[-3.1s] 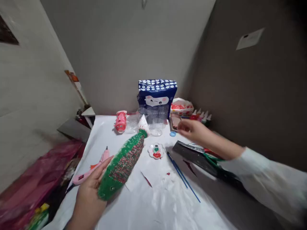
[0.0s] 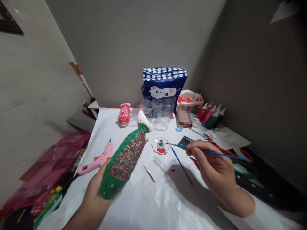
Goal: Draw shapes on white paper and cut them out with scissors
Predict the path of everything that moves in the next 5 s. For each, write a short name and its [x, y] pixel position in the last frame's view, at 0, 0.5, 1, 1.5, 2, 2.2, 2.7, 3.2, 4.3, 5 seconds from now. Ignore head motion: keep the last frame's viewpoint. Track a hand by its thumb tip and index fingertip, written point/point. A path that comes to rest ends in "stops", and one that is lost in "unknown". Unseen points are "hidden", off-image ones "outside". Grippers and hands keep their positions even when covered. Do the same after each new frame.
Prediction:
blue paintbrush: [204, 151] [190, 180] [169, 173] [167, 174] [169, 175] [168, 175] [167, 173] [168, 176] [170, 174] [172, 176]
right hand: [193, 147]/[188, 151] [187, 182]/[176, 181] [182, 196]/[170, 183] [184, 196]/[169, 188] [185, 195]/[169, 187] [185, 199]/[170, 189] [182, 193]/[169, 184] [184, 198]/[172, 189] [186, 190]/[174, 187] [186, 194]/[172, 185]

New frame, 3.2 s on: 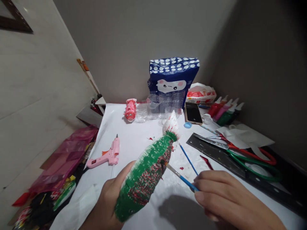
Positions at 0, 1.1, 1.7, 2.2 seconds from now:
green painted fish model: [146, 172] [145, 173] [144, 172] [139, 165]
blue paintbrush: [190, 185] [192, 182] [193, 184] [219, 159]
left hand: [143, 187]/[145, 165] [142, 182]/[142, 162] [140, 168]/[140, 161] [137, 172]/[136, 156]
right hand: [212, 213]/[195, 200] [210, 201]/[197, 198] [210, 205]/[193, 195] [202, 155]/[198, 157]

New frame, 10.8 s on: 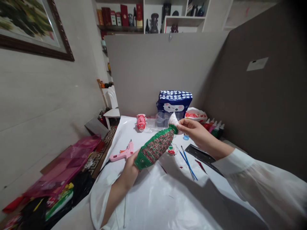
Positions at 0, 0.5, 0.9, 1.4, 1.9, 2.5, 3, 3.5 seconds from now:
green painted fish model: [156, 146] [164, 136] [153, 147] [146, 147] [144, 147] stops
left hand: [146, 157]/[146, 155] [147, 159]/[145, 173] [152, 183]/[151, 188] [151, 184]/[152, 187] [154, 180]/[153, 189] [159, 190]/[155, 202] [159, 191]/[154, 202] [161, 186]/[157, 193]
right hand: [175, 125]/[179, 128] [180, 117]/[184, 120] [148, 121]/[147, 120] [135, 130]/[135, 127] [141, 129]/[140, 126] [155, 165]/[156, 163] [148, 165]/[149, 160] [151, 162]/[152, 158]

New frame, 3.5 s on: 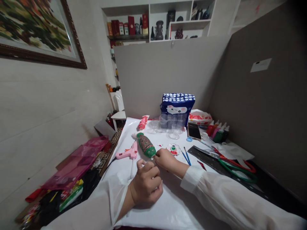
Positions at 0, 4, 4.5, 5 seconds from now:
green painted fish model: [146, 146] [167, 143] stops
white paper sheet: [237, 151] [237, 151] [234, 147] [233, 140]
left hand: [161, 180]/[157, 185] [169, 184]/[166, 193] [162, 179]/[159, 187] [163, 171]/[165, 171]
right hand: [153, 160]/[155, 157] [238, 145]/[237, 141] [234, 141]/[235, 137] [233, 131]/[233, 127]

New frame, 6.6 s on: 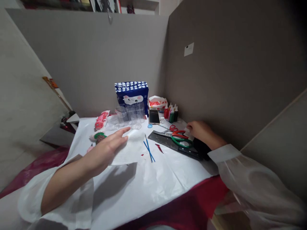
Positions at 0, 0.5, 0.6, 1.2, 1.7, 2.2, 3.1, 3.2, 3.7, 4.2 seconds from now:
white paper sheet: hidden [135, 181] [131, 182] [135, 198] [140, 195] [141, 176] [146, 174] stops
light blue pencil: hidden hidden hidden hidden hidden hidden [159, 125] [161, 126] [168, 118] [163, 168]
right hand: [184, 123]/[184, 121] [143, 178]/[138, 162] [144, 182]/[144, 174] [142, 186]/[150, 181] [150, 174]/[154, 181] [155, 159]/[155, 162] [160, 128]/[160, 125] [160, 128]/[161, 125] [162, 113]/[162, 111] [146, 155]/[147, 152]

